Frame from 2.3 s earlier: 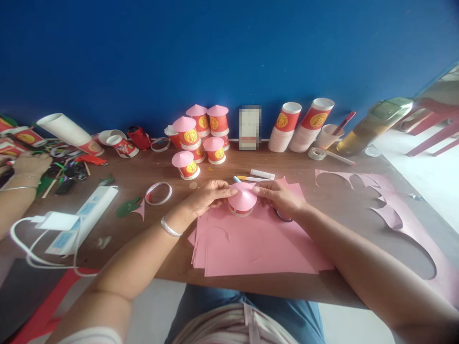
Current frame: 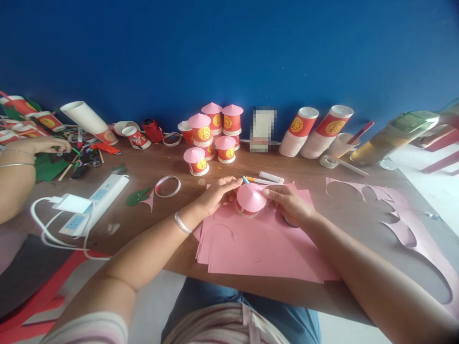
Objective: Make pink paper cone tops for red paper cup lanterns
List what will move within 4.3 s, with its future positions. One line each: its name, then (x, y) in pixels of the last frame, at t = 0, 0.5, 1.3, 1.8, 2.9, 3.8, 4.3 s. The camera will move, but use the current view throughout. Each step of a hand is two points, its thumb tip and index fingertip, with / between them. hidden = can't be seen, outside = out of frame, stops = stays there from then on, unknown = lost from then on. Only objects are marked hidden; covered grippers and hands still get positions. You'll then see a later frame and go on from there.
red paper cup lantern with pink cone top: (251, 200) (248, 203) (247, 202) (246, 203) (247, 204) (245, 208) (244, 208)
left hand: (244, 179)/(237, 190) (245, 182)/(232, 192) (248, 185)/(234, 193) (247, 190)/(234, 195) (244, 192)/(235, 197) (249, 189)/(238, 195) (236, 182)/(233, 182)
right hand: (261, 191)/(266, 203) (265, 183)/(258, 195) (264, 200)/(265, 216) (253, 205)/(261, 215) (255, 203)/(261, 212) (253, 196)/(261, 211) (260, 200)/(259, 185)

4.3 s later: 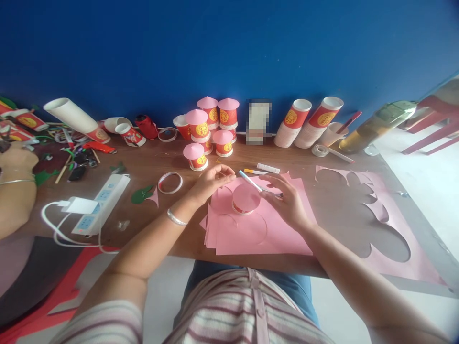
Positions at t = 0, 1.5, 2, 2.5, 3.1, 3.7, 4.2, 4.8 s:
left hand: (236, 177)/(233, 176) (245, 185)/(234, 194) (245, 187)/(234, 193) (244, 188)/(233, 193) (245, 183)/(246, 187) (246, 183)/(245, 188) (238, 188)/(233, 180) (241, 195)/(235, 204)
right hand: (259, 191)/(258, 178) (244, 203)/(242, 185) stops

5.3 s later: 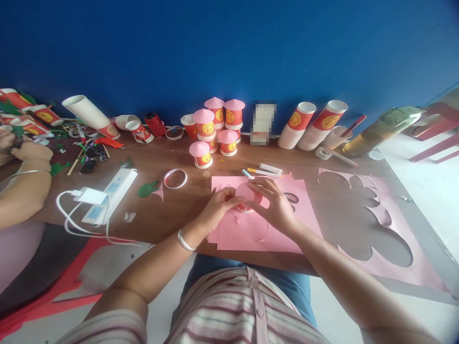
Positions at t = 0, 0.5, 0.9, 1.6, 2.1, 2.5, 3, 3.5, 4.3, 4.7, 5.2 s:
left hand: (245, 197)/(240, 202) (246, 199)/(239, 203) (247, 204)/(240, 202) (262, 204)/(266, 170) (261, 207)/(270, 181) (255, 206)/(258, 173) (255, 207)/(255, 175) (253, 202)/(258, 176) (254, 203)/(257, 175) (252, 207)/(253, 172) (254, 210)/(252, 190)
right hand: (246, 200)/(244, 185) (246, 200)/(244, 185) (246, 200)/(244, 185) (267, 183)/(271, 163) (270, 184)/(276, 166) (257, 197)/(259, 173) (257, 200)/(258, 177) (259, 188)/(257, 173) (263, 183)/(262, 169) (266, 184)/(264, 169) (268, 184)/(264, 172)

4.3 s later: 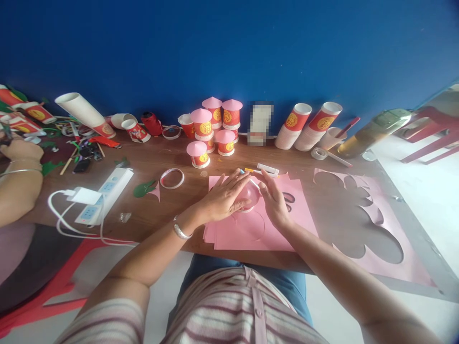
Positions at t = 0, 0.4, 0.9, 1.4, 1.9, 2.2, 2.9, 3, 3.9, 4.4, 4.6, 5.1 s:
red paper cup lantern with pink cone top: (248, 197) (247, 196) (246, 195) (231, 182) (221, 164) (220, 163) (217, 159) (217, 158) (214, 154) stops
white pen with blue cap: (255, 185) (255, 185) (255, 185) (255, 185) (255, 185) (255, 185) (255, 185) (255, 185) (255, 185) (255, 185) (255, 185) (246, 181)
left hand: (251, 202)/(254, 175) (248, 206)/(249, 172) (251, 209)/(248, 190) (237, 193)/(231, 175) (229, 173)/(221, 165) (226, 171)/(218, 161) (220, 170)/(213, 162) (218, 169)/(212, 161) (222, 177)/(223, 169) (221, 177)/(222, 172) stops
right hand: (260, 183)/(258, 169) (262, 184)/(261, 169) (264, 184)/(261, 172) (260, 188)/(254, 181) (257, 188)/(254, 187) stops

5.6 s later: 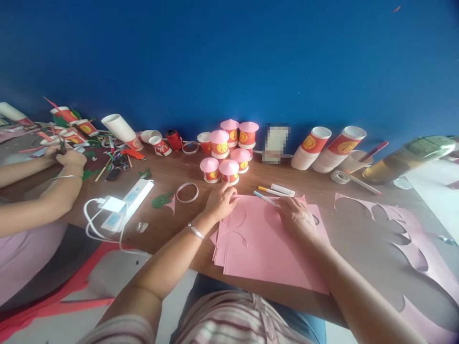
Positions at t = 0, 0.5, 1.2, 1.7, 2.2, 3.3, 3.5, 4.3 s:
left hand: (237, 197)/(235, 196) (234, 200)/(234, 195) (229, 194)/(235, 191) (226, 201)/(234, 191) (222, 200)/(232, 194) (229, 199)/(234, 185) (236, 202)/(239, 188) (236, 196)/(236, 191)
right hand: (284, 207)/(275, 204) (282, 207)/(273, 205) (283, 211)/(274, 206) (280, 211)/(273, 205) (282, 213)/(276, 214) (280, 214)/(273, 209) stops

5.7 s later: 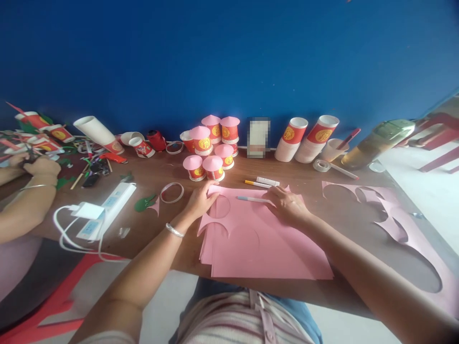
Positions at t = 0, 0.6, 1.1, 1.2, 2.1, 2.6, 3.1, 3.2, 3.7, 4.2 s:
black-handled scissors: hidden (284, 197) (327, 208) (320, 206) stops
white pen with blue cap: (252, 199) (252, 199) (252, 199) (252, 199) (254, 188) stops
left hand: (217, 193)/(218, 185) (216, 195)/(217, 186) (216, 193)/(216, 188) (225, 195)/(224, 190) (239, 202)/(241, 197) stops
right hand: (267, 201)/(265, 199) (291, 204)/(284, 198) (273, 194)/(274, 178) (258, 200)/(259, 178) (261, 190)/(255, 180) stops

